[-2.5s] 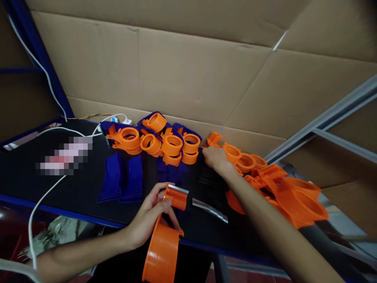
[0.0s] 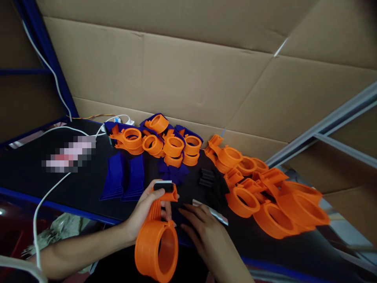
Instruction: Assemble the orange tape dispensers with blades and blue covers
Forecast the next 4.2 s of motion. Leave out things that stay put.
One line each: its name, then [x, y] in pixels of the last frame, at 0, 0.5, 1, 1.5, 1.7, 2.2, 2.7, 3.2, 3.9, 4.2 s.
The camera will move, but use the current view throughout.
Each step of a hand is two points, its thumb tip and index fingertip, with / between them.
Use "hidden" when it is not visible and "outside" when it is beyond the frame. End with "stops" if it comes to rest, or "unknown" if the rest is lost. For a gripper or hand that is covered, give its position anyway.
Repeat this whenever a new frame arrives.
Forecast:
small blue side cap: hidden [196, 197] [182, 192] [187, 193] [183, 194] [182, 194] [183, 196] [183, 192] [178, 197] [179, 201]
left hand: [166, 188]/[169, 186] [166, 190]/[167, 185] [166, 190]/[166, 187] [166, 190]/[167, 187] [165, 190]/[168, 187] [163, 186]/[170, 188] [167, 191]/[167, 186] [167, 191]/[168, 185] [168, 189]/[171, 191] [173, 198]/[171, 189]
right hand: [187, 220]/[178, 208] [194, 202]/[194, 185] [181, 198]/[178, 179] [188, 197]/[185, 186] [187, 199]/[185, 189] [185, 202]/[187, 182] [182, 201]/[180, 183] [185, 198]/[182, 184] [183, 206]/[175, 183] [184, 208]/[176, 191]

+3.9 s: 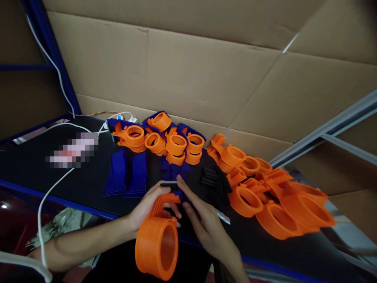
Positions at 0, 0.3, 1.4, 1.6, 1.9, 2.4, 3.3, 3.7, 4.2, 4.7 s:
orange tape dispenser body: [158, 230] [161, 233] [167, 242] [183, 244] [180, 246] [196, 240] [158, 248] [172, 237] [178, 238] [181, 232]
black roller: [169, 186] [170, 190] [173, 203] [184, 200] [185, 210] hidden hidden hidden hidden hidden
small blue side cap: [181, 195] [182, 199] [183, 214] [195, 208] [189, 223] [177, 218] [158, 209] [157, 197] [156, 195] [159, 201]
long blue cover: [138, 172] [138, 172] [138, 172] [138, 172] [138, 172] [138, 172] [140, 168] [181, 151] [186, 205] [185, 207]
left hand: [170, 187]/[174, 189] [176, 197]/[173, 187] [179, 212]/[175, 198] [175, 210]/[185, 189] [178, 228]/[188, 196] [164, 201]/[188, 193] [156, 212]/[183, 219] [159, 188]/[183, 200] [163, 189]/[178, 187] [168, 199]/[170, 191]
right hand: [186, 204]/[178, 181] [186, 206]/[179, 189] [189, 216]/[187, 207] [194, 215]/[196, 202] [215, 240]/[209, 221] [201, 253]/[198, 246] [148, 161]/[153, 166] [192, 159]/[189, 155] [210, 236]/[196, 214] [210, 229]/[200, 209]

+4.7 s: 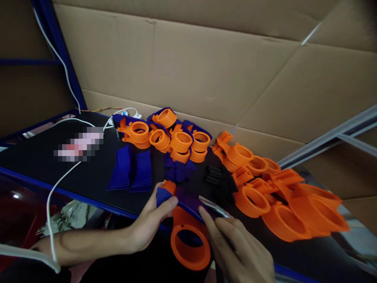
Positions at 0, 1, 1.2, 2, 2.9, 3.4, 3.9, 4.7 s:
orange tape dispenser body: [185, 230] [188, 243] [189, 242] [190, 246] [205, 231] [214, 171] [217, 149] [216, 155]
small blue side cap: [163, 197] [176, 263] [177, 261] [177, 266] [171, 202] hidden hidden hidden
long blue cover: [191, 204] [206, 258] [207, 257] [208, 261] [202, 209] hidden hidden [216, 145]
left hand: [172, 196]/[174, 188] outside/[190, 213] outside/[194, 212] outside/[197, 217] [175, 204]/[179, 189] [185, 207]/[192, 216] [187, 211]/[177, 231] [188, 211]/[182, 232]
right hand: [216, 227]/[207, 207] [203, 232]/[203, 226] [204, 234]/[209, 229] [206, 239]/[207, 227] [224, 228]/[208, 197] unknown

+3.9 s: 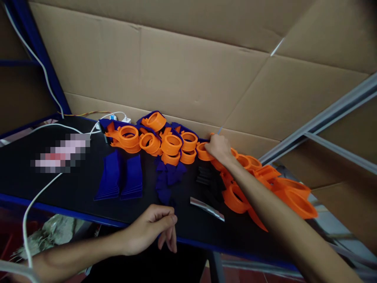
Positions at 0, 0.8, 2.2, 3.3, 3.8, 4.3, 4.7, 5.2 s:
orange tape dispenser body: [224, 153] [223, 152] [159, 243] [171, 247] [168, 247] [167, 249] [167, 250] [165, 247]
serrated metal blade: hidden hidden hidden [180, 193] [176, 198] [175, 200] [178, 201] [177, 196]
left hand: [178, 214]/[169, 236] [179, 214]/[174, 236] [167, 190]/[171, 185] [176, 215]/[175, 186] [178, 218]/[177, 188] [179, 220]/[179, 191] [178, 217]/[179, 190] [175, 209]/[176, 186]
right hand: [206, 144]/[210, 140] [205, 146]/[210, 144] [198, 206]/[192, 198] [195, 194]/[188, 195] [187, 199]/[183, 202] [186, 201]/[185, 204] [186, 185]/[184, 185] [217, 191]/[208, 176]

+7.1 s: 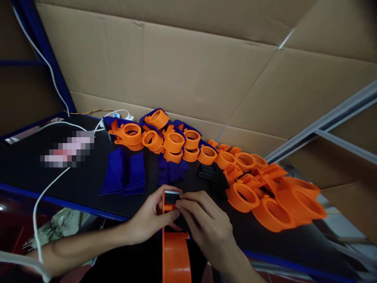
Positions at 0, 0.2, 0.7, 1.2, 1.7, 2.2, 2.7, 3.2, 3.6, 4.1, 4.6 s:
orange tape dispenser body: [174, 240] [165, 238] [152, 236] [154, 235] [157, 234] [158, 238] [161, 240] [163, 242] [163, 242] [165, 245] [174, 251]
serrated metal blade: [173, 192] [172, 188] [166, 186] [164, 184] [166, 183] [169, 188] [169, 190] [168, 195] [169, 198] [171, 203] [179, 207]
black roller: [172, 198] [171, 195] [166, 192] [165, 191] [168, 189] [168, 194] [168, 196] [167, 202] [168, 205] [170, 210] [179, 216]
small blue side cap: hidden hidden [171, 174] [187, 183] [178, 196] [177, 202] [178, 205] [178, 212] [180, 216] [180, 223] [195, 228]
left hand: [182, 212]/[182, 192] [173, 200]/[177, 190] [164, 188]/[171, 186] [165, 185]/[170, 185] [167, 186]/[169, 184] [172, 197]/[171, 188] [175, 203]/[173, 191] [175, 209]/[175, 198] [176, 213]/[175, 200] [177, 219]/[177, 204] [168, 217]/[190, 193]
right hand: [184, 206]/[177, 202] [190, 208]/[181, 204] [182, 181]/[168, 172] [187, 187]/[184, 174] [180, 203]/[177, 186] [181, 210]/[180, 196] [183, 211]/[180, 196] [186, 217]/[180, 202] [188, 217]/[182, 203] [189, 224]/[183, 208] [195, 228]/[192, 203]

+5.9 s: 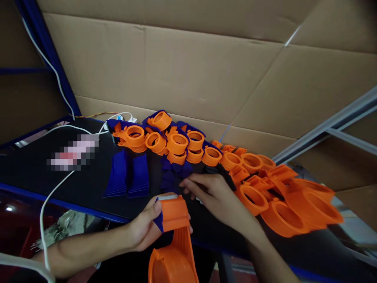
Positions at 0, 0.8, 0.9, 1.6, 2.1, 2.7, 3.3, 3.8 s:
orange tape dispenser body: [175, 248] [169, 237] [172, 235] [182, 233] [181, 233] [179, 237] [180, 237] [181, 229]
serrated metal blade: [168, 197] hidden hidden hidden hidden [164, 222] [165, 222] [160, 194]
small blue side cap: [158, 218] [159, 205] [159, 200] [163, 191] [159, 201] [167, 252] [168, 252] [163, 213]
long blue cover: [140, 173] [163, 156] [182, 156] [192, 200] [191, 213] [197, 253] [199, 254] [196, 225]
left hand: [156, 198]/[177, 197] [160, 186]/[178, 194] [160, 185]/[173, 185] [167, 191]/[180, 185] [171, 202]/[168, 177] [184, 279]/[186, 211] [187, 277]/[188, 212] [178, 219]/[176, 190]
right hand: [183, 182]/[182, 191] [179, 155]/[178, 157] [196, 160]/[193, 159] [218, 220]/[210, 212] [214, 244]/[207, 231] [198, 233]/[198, 232] [199, 232]/[204, 232] [194, 250]/[197, 217]

